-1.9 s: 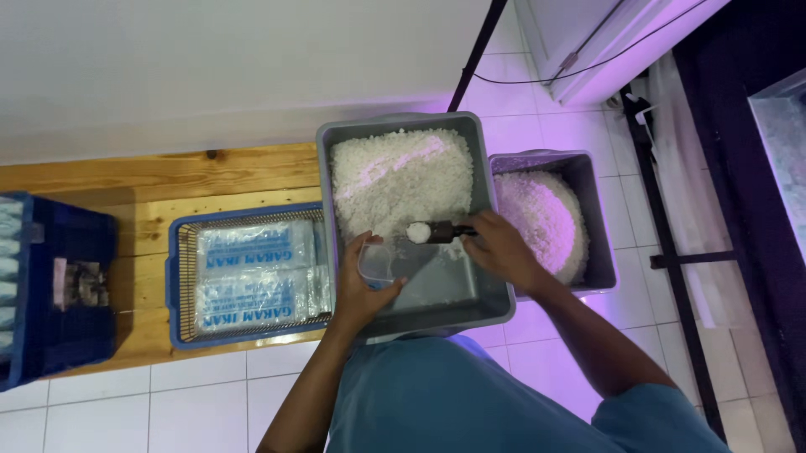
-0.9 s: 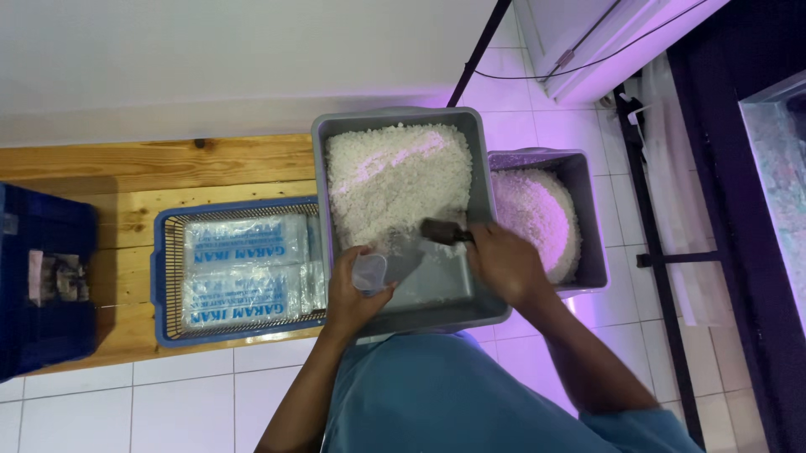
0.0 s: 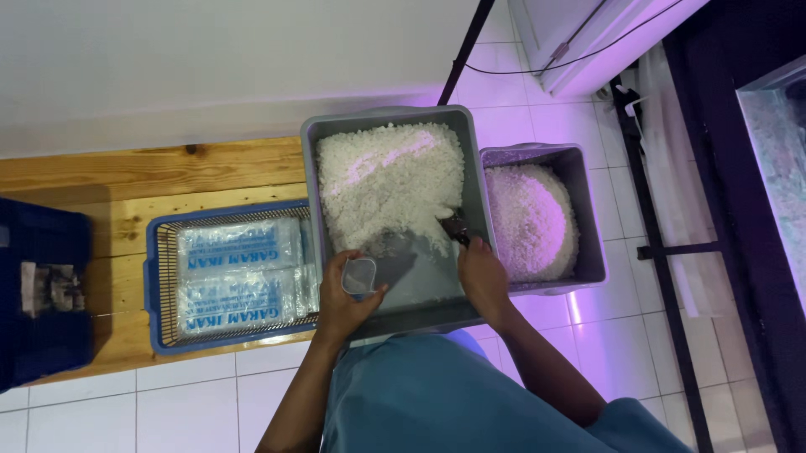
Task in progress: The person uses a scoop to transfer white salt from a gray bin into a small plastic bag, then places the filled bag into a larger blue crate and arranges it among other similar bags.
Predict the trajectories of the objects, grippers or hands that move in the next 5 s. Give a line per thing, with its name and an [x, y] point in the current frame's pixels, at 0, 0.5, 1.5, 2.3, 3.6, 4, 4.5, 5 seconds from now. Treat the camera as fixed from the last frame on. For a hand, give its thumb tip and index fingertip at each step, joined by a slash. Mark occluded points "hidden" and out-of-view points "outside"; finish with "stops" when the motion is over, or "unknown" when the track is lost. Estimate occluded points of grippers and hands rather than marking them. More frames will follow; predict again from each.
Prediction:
small dark scoop: [455, 229] [439, 246] [443, 240] [443, 231] [416, 220] [431, 225] [392, 261] [436, 245]
right hand: [462, 249]/[473, 251] [464, 257]/[464, 240] [456, 254]/[459, 258] [472, 241]/[468, 224] [427, 233]/[432, 232] [449, 237]/[450, 225] [412, 262]/[412, 254] [449, 259]/[460, 254]

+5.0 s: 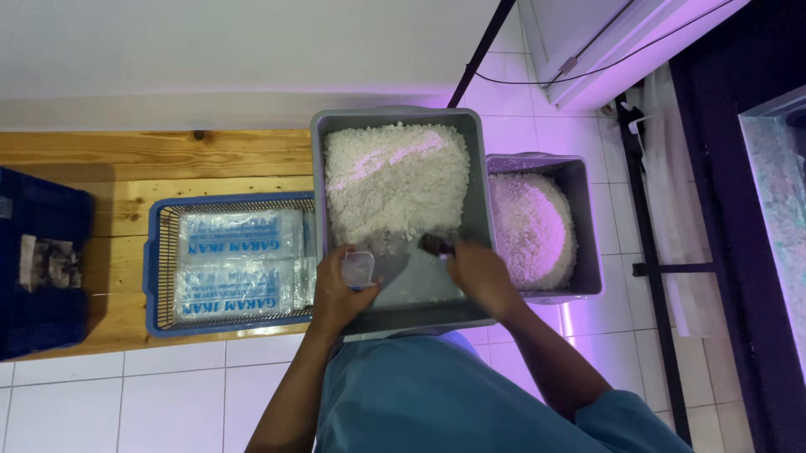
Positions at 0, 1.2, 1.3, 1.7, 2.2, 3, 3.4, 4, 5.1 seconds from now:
small dark scoop: [436, 245] [409, 228] [407, 230] [389, 252] [415, 236] [392, 235] [417, 234] [378, 253] [406, 229]
right hand: [448, 261]/[459, 256] [425, 243]/[428, 239] [425, 241]/[425, 234] [412, 256]/[410, 244] [435, 250]/[441, 240] [404, 249]/[408, 244] [441, 244]/[441, 231] [399, 254]/[404, 249] [422, 238]/[424, 229]

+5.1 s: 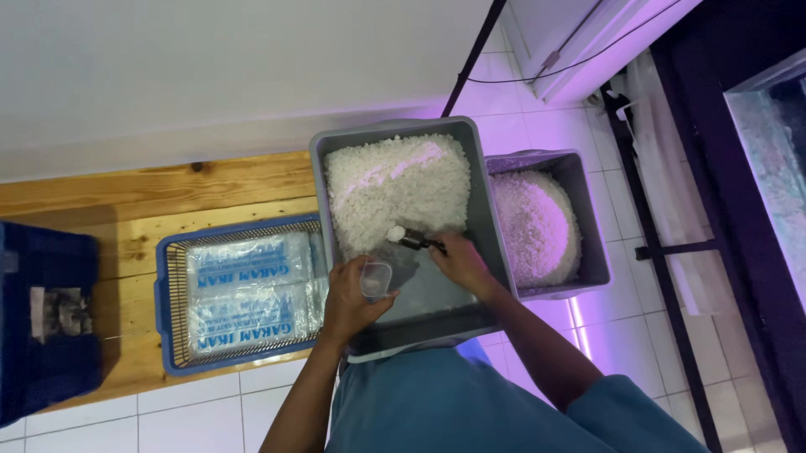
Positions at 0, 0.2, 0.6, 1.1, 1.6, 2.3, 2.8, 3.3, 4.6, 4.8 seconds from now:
small dark scoop: [413, 239] [431, 238] [409, 269] [407, 250] [446, 231] [453, 243] [391, 274] [436, 266] [408, 267] [390, 273]
right hand: [430, 247]/[431, 237] [453, 245]/[450, 233] [428, 270]/[434, 261] [433, 259]/[443, 252] [457, 248]/[462, 251] [472, 258]/[475, 246] [408, 273]/[414, 269] [452, 273]/[462, 275] [426, 267]/[434, 261] [408, 272]/[416, 270]

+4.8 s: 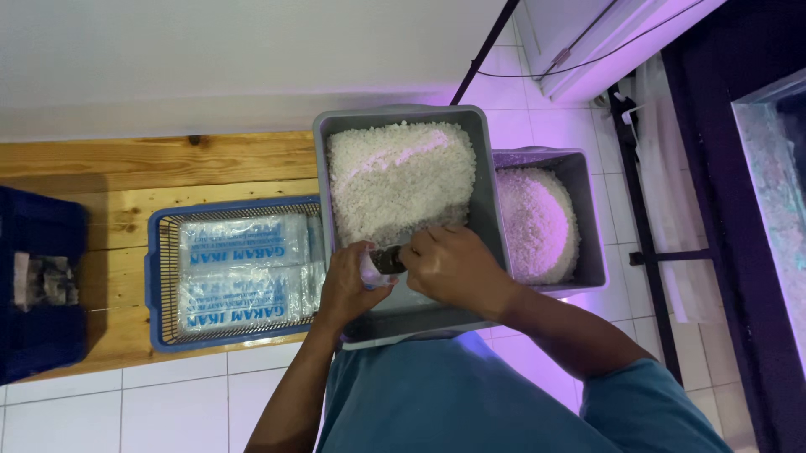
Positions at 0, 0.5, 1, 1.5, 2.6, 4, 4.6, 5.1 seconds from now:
small dark scoop: [389, 260] [447, 252] [440, 215] [452, 235] [438, 245] [395, 264] [432, 219] [448, 223]
right hand: [408, 260]/[417, 259] [455, 260]/[469, 261] [449, 232]/[455, 228] [471, 252]/[473, 240] [450, 258]/[461, 260] [420, 262]/[423, 259] [438, 234]/[445, 234] [463, 241]/[467, 232]

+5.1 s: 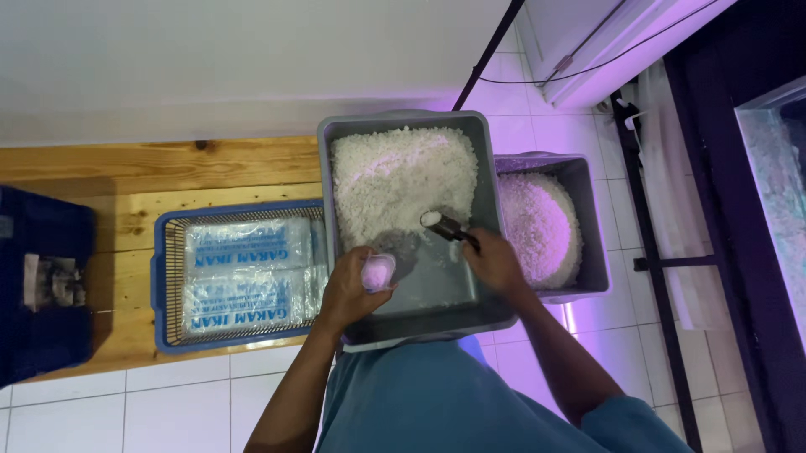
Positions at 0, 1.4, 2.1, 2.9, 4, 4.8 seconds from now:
small dark scoop: [448, 228] [391, 231] [418, 252] [442, 250] [436, 224] [412, 279]
left hand: [392, 289]/[372, 256] [390, 287]/[370, 256] [391, 288]/[371, 253] [389, 291]/[369, 252] [412, 291]/[385, 252] [416, 291]/[382, 244]
right hand: [464, 245]/[468, 236] [401, 239]/[406, 252] [440, 258]/[444, 243] [453, 261]/[466, 264] [451, 235]/[454, 229] [417, 271]/[437, 271]

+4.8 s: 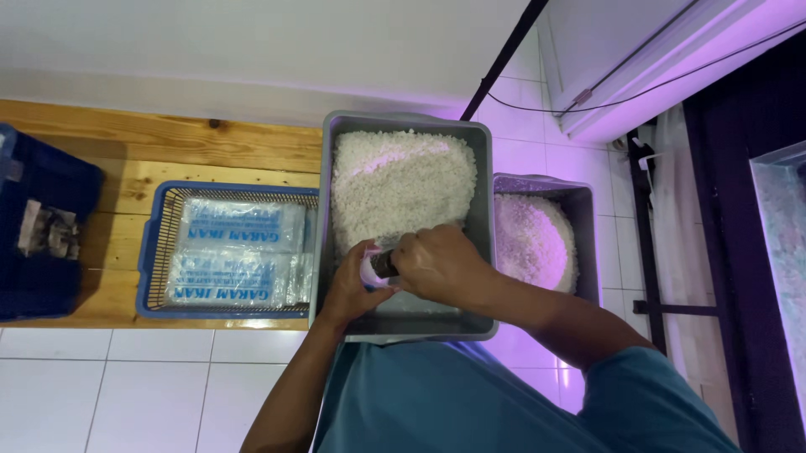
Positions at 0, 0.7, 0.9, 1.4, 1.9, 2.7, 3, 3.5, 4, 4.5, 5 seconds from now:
small dark scoop: [385, 264] [425, 245] [405, 220] [429, 227] [408, 254] [457, 218] [452, 220] [465, 218] stops
clear plastic bag with blue lettering: [373, 269] [375, 268] [375, 268] [377, 265] [389, 266] [382, 265] [379, 263] [396, 257] [412, 265] [398, 250] [388, 242]
left hand: [400, 290]/[373, 239] [398, 290]/[374, 247] [400, 289]/[374, 248] [400, 289]/[375, 247] [409, 287]/[389, 246] [401, 281]/[377, 249] [398, 278]/[376, 250] [414, 275]/[394, 231] [418, 290]/[414, 248] [409, 290]/[397, 247] [403, 286]/[389, 233]
right hand: [399, 265]/[419, 267] [432, 258]/[438, 258] [412, 235]/[416, 234] [445, 248]/[449, 242] [422, 267]/[438, 266] [471, 220]/[471, 223] [466, 219]/[467, 220] [390, 309]/[402, 240] [405, 307]/[399, 267] [394, 302]/[394, 289] [398, 298]/[407, 290]

